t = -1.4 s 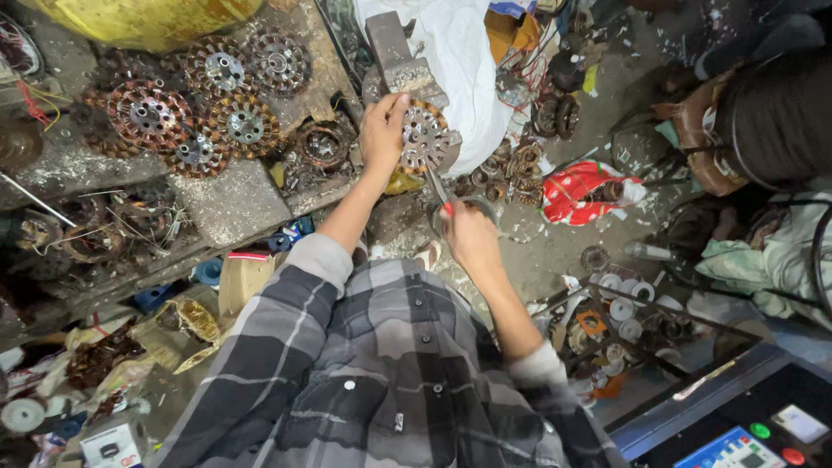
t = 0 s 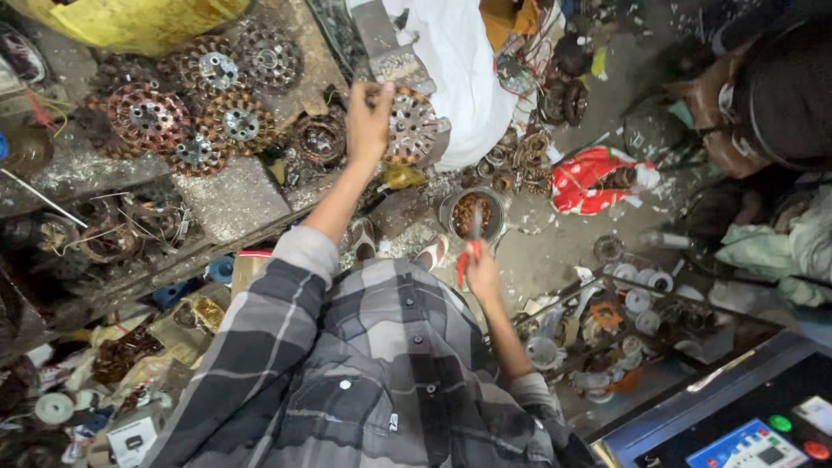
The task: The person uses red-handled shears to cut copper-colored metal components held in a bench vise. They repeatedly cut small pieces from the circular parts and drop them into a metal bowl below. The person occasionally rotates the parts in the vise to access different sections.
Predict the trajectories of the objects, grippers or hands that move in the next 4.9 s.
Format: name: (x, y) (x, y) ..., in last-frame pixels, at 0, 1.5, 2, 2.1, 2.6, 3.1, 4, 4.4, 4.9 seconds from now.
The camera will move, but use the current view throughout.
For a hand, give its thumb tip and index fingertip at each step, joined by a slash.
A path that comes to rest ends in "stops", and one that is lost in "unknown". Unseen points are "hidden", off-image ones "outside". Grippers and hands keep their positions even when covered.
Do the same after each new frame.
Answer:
red-handled shears: (473, 243) (421, 203) (472, 235) (474, 286) (449, 225) (444, 195) (404, 197) (398, 171) (468, 302)
left hand: (385, 89)/(378, 92) (394, 89)/(391, 90) (379, 82)/(374, 81) (375, 84)/(370, 81) (386, 87)/(375, 89) (393, 91)/(389, 85) (368, 86)/(364, 80) (364, 79)/(361, 77) (358, 82)/(359, 77)
right hand: (466, 243)/(467, 241) (423, 199)/(419, 199) (461, 250)/(466, 243) (461, 286)/(467, 282) (449, 232)/(452, 228) (447, 209)/(454, 205) (407, 189)/(398, 191) (402, 188)/(406, 182) (459, 286)/(462, 287)

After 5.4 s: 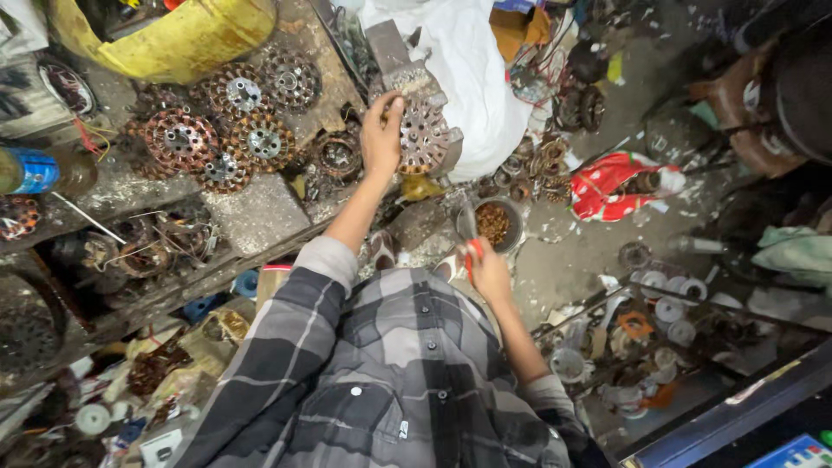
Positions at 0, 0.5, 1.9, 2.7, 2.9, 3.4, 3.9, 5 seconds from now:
red-handled shears: (472, 239) (457, 205) (437, 225) (448, 208) (440, 211) (434, 189) (493, 296) (512, 203)
right hand: (468, 247)/(472, 244) (459, 219)/(467, 216) (438, 223)/(429, 226) (446, 213)/(438, 218) (442, 206)/(433, 213) (435, 199)/(443, 191) (490, 287)/(492, 286) (502, 208)/(499, 208)

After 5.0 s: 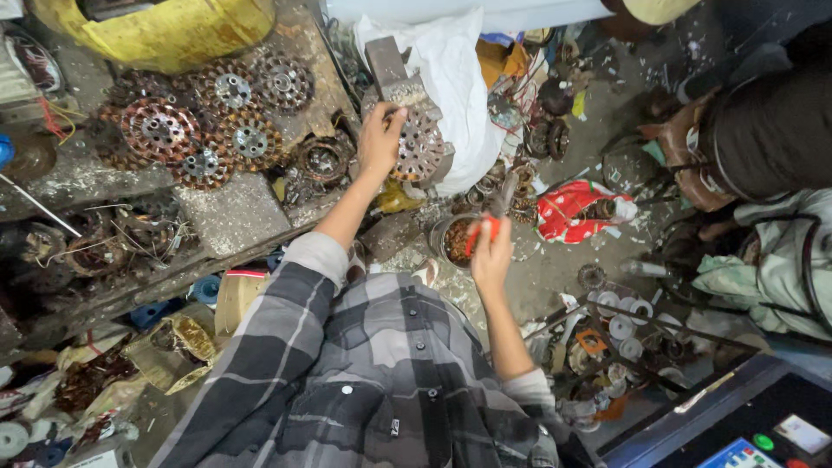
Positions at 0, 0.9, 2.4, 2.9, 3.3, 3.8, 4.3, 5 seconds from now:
red-handled shears: (491, 218) (466, 215) (418, 217) (450, 260) (472, 306) (442, 224) (432, 226) (396, 203)
left hand: (402, 111)/(395, 107) (400, 112)/(396, 108) (387, 117)/(386, 118) (365, 103)/(363, 102) (382, 113)/(371, 115) (401, 113)/(399, 111) (398, 116)/(395, 116) (367, 104)/(364, 108)
right hand: (482, 222)/(478, 223) (464, 224)/(459, 205) (412, 213)/(409, 203) (448, 271)/(446, 259) (460, 296)/(460, 298) (441, 234)/(448, 233) (433, 227)/(427, 230) (387, 210)/(386, 206)

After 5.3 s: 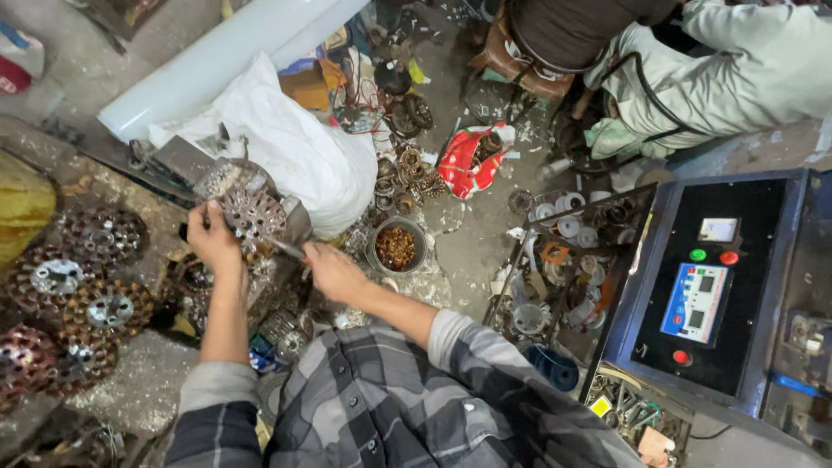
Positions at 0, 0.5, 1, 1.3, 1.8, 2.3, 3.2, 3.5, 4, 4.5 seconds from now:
red-handled shears: (296, 252) (437, 310) (379, 273) (354, 266) (346, 259) (343, 258) (436, 310) (452, 307) (353, 259) (352, 249)
left hand: (210, 193)/(213, 197) (213, 200)/(216, 200) (248, 190)/(242, 189) (255, 188)/(252, 187) (260, 191)/(257, 189) (256, 190)/(253, 188) (226, 198)/(225, 195) (233, 198)/(232, 203) (257, 187)/(251, 184) (263, 189)/(258, 186)
right hand: (308, 267)/(306, 262) (426, 308)/(430, 305) (380, 279)/(384, 277) (356, 274)/(361, 269) (350, 269)/(354, 268) (345, 261)/(342, 270) (430, 313)/(432, 311) (438, 307)/(440, 312) (359, 270)/(365, 267) (364, 262)/(371, 255)

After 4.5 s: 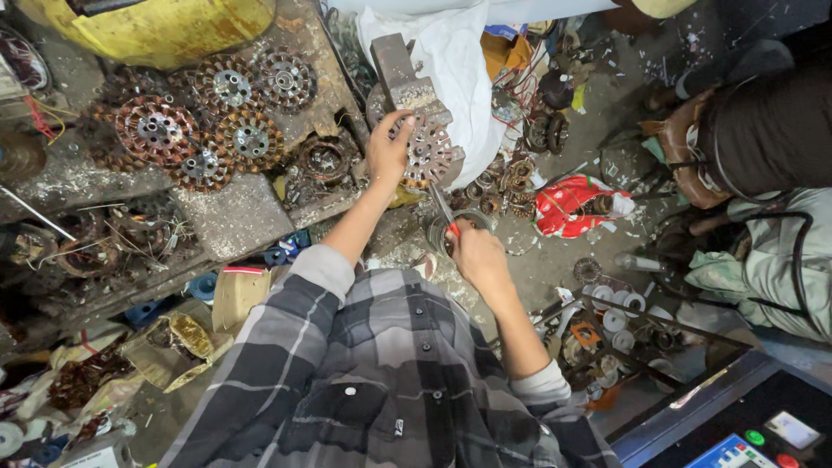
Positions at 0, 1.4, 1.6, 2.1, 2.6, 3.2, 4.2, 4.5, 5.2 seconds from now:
red-handled shears: (447, 216) (446, 259) (465, 315) (442, 244) (441, 225) (437, 225) (468, 330) (475, 285) (452, 233)
left hand: (412, 119)/(407, 113) (390, 115)/(385, 109) (384, 117)/(378, 112) (392, 114)/(392, 107) (402, 116)/(400, 112) (404, 123)/(405, 119) (375, 116)/(372, 111) (381, 116)/(380, 113) (401, 114)/(394, 114)
right hand: (450, 233)/(458, 231) (445, 257)/(451, 248) (458, 308)/(461, 306) (443, 255)/(448, 250) (441, 237)/(446, 233) (436, 229)/(433, 234) (460, 320)/(460, 320) (470, 272)/(463, 273) (453, 243)/(453, 241)

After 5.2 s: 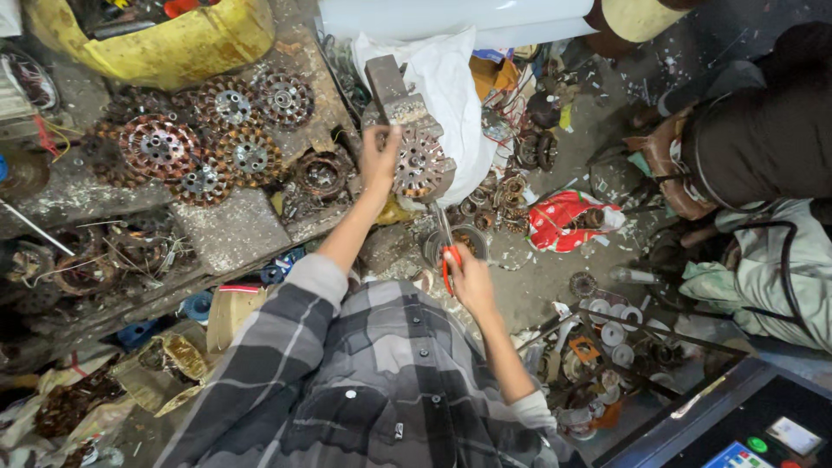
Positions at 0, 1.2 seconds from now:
red-handled shears: (447, 244) (444, 262)
left hand: (395, 131)/(388, 131) (377, 128)/(373, 128)

